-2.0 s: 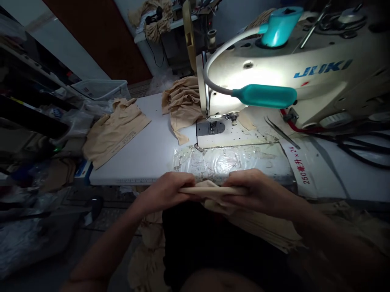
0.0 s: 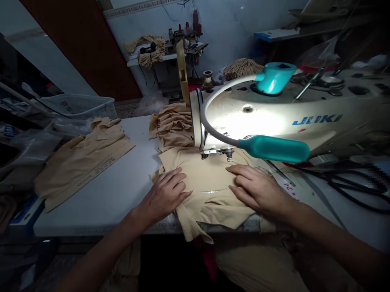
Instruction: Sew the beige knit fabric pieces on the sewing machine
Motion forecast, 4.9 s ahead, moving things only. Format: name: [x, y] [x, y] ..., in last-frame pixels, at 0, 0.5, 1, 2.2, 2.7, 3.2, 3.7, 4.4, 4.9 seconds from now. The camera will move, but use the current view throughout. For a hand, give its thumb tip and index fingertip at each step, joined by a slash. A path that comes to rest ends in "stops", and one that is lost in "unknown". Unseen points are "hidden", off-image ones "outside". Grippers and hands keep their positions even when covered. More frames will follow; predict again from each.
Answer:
beige knit fabric panel: hidden hidden hidden [252, 267] [252, 267] [252, 267] [252, 267] [273, 288] [111, 181]
left hand: [189, 193]/[185, 192] [196, 170]/[198, 162] [198, 166]/[199, 151] [169, 200]/[171, 203] [179, 189]/[175, 189] [188, 197]/[195, 181] [243, 271]/[252, 268] outside [68, 117]/[78, 132]
right hand: [233, 188]/[235, 191] [217, 177]/[212, 162] [221, 174]/[216, 156] [226, 207]/[222, 182] [224, 209]/[223, 190] [256, 224]/[251, 202] [301, 291]/[291, 270] outside [294, 212]/[282, 211]

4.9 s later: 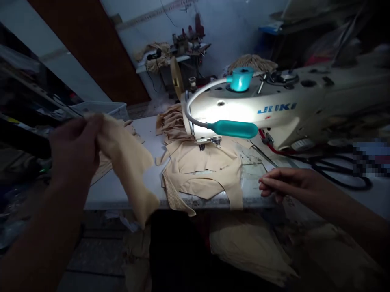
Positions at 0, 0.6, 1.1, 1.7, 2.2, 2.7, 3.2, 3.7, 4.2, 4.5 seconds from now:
beige knit garment with straps: [203, 170] [203, 170] [203, 170] [201, 177] [202, 176] [200, 177] [196, 177] [195, 175] [193, 172] [195, 172]
beige knit fabric panel: [127, 164] [170, 150] [171, 150] [173, 150] [173, 150] [173, 150] [172, 150] [167, 151] [165, 148] [165, 149]
left hand: [102, 114]/[107, 125] [190, 160]/[194, 161] [191, 158]/[195, 159] [193, 161]/[199, 160] [192, 162]/[199, 161] [192, 166]/[199, 162] [192, 168]/[200, 162] [194, 155]/[200, 148] [192, 149]/[196, 146] [191, 151]/[197, 147]
right hand: [263, 182]/[258, 185] [196, 150]/[201, 160] [199, 147]/[203, 150] [203, 151]/[203, 152] [203, 152]/[202, 153] [202, 155]/[200, 153] [199, 173]/[199, 161] [201, 172]/[200, 161] [202, 166]/[200, 154] [202, 165]/[201, 154]

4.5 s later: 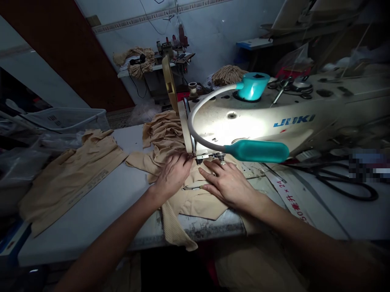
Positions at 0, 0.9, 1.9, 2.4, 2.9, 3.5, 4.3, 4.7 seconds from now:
beige knit garment with straps: [195, 193] [204, 190] [205, 190] [200, 195] [199, 195] [196, 193] [203, 192] [217, 195]
beige knit fabric panel: [156, 165] [158, 164] [158, 166] [158, 166] [160, 166] [158, 166] [161, 167] [163, 194]
left hand: [188, 167]/[194, 161] [190, 179]/[202, 170] [190, 179]/[201, 170] [196, 173]/[200, 170] [193, 179]/[202, 172] [194, 177]/[201, 168] [187, 183]/[192, 172] [210, 204]/[206, 180]
right hand: [203, 184]/[200, 170] [329, 174]/[323, 156] [320, 177]/[328, 151] [212, 175]/[204, 170] [207, 187]/[202, 170] [204, 185]/[200, 168] [219, 162]/[211, 159] [205, 159]/[204, 159]

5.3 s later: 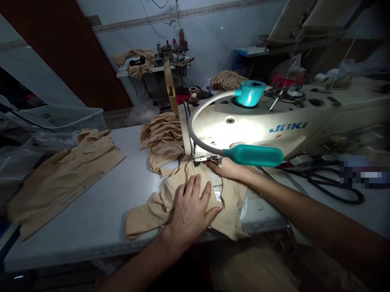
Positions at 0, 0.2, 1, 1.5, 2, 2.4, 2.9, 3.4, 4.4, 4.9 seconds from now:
beige knit garment with straps: [224, 200] [211, 199] [208, 206] [205, 207] [209, 202] [209, 213] [208, 219] [208, 219] [219, 212] [217, 208]
beige knit fabric panel: [168, 199] [163, 200] [160, 210] [160, 208] [161, 209] [160, 206] [167, 202] [158, 218] [188, 209] [186, 207]
left hand: [218, 206]/[210, 183] [193, 210]/[197, 195] [183, 238]/[196, 227] [185, 246]/[184, 236] [203, 256]/[207, 239] [163, 234]/[169, 221] [136, 219]/[131, 204] [137, 278]/[133, 288] [200, 232]/[207, 220] [206, 249]/[214, 233]
right hand: [206, 162]/[201, 160] [217, 197]/[209, 181] [205, 257]/[205, 257] [228, 227]/[222, 223] [218, 246]/[212, 242] [236, 276]/[226, 274] outside outside [212, 281]/outside [211, 263]/[211, 289]

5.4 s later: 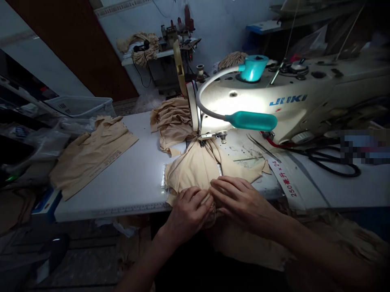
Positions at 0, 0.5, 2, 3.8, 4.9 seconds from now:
beige knit garment with straps: [210, 166] [214, 170] [208, 171] [208, 172] [210, 179]
beige knit fabric panel: [188, 172] [191, 171] [189, 166] [189, 171] [189, 163]
left hand: [210, 208]/[215, 198] [205, 176]/[207, 161] [200, 169]/[205, 160] [208, 195]/[209, 201] [195, 180]/[199, 182]
right hand: [221, 205]/[210, 190] [221, 208]/[210, 191] [207, 168]/[204, 156] unknown

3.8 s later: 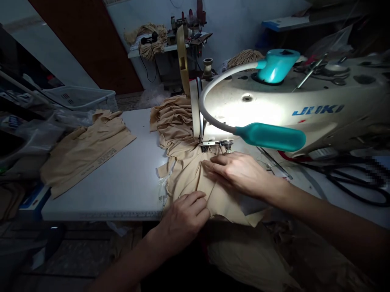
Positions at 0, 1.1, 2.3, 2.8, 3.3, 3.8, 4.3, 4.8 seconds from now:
beige knit fabric panel: [186, 180] [186, 172] [184, 177] [184, 177] [187, 174] stops
left hand: [205, 211]/[206, 218] [192, 193]/[196, 196] [198, 199]/[196, 189] [197, 194]/[191, 200] [201, 198]/[203, 196] [199, 199]/[210, 193] [202, 211]/[211, 207] [204, 213]/[212, 208]

